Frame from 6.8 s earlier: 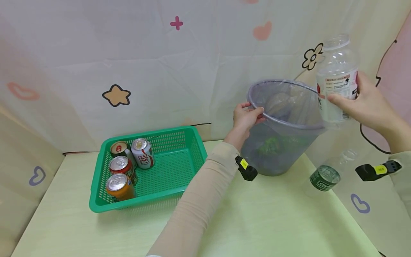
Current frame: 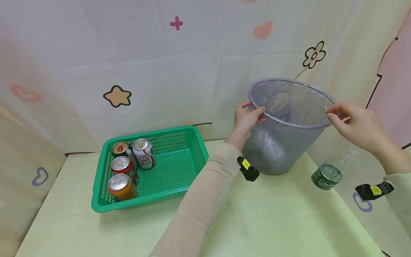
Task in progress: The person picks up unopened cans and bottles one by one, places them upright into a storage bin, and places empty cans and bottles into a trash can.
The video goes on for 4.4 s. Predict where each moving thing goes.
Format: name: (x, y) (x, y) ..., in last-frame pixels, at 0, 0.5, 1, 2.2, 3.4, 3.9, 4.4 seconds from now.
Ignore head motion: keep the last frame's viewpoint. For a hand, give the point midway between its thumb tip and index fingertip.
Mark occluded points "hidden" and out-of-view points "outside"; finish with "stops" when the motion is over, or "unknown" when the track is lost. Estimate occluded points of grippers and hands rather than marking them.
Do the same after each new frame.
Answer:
right hand: (321, 116) (323, 132) (328, 140) (357, 147) (340, 162) (336, 166) (330, 169)

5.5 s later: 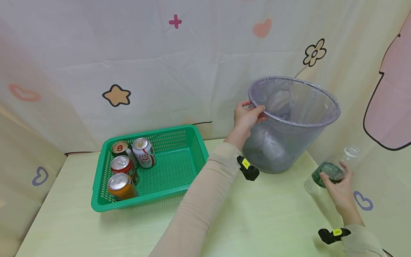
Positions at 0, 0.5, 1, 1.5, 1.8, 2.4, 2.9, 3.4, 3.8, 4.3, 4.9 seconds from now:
clear plastic bottle with green label: (331, 171) (331, 172) (334, 169) (341, 166) (345, 160) (353, 151) (358, 143) (365, 134) (371, 126) (374, 115) (373, 104)
right hand: (325, 164) (325, 164) (328, 161) (334, 156) (337, 151) (344, 141) (347, 134) (353, 125) (358, 117) (360, 106) (361, 96)

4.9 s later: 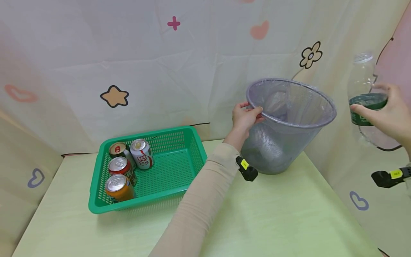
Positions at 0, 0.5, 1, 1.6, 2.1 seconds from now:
clear plastic bottle with green label: (368, 105) (366, 94) (361, 88) (357, 80) (345, 75)
right hand: (356, 97) (355, 89) (348, 82) (343, 75) (334, 70)

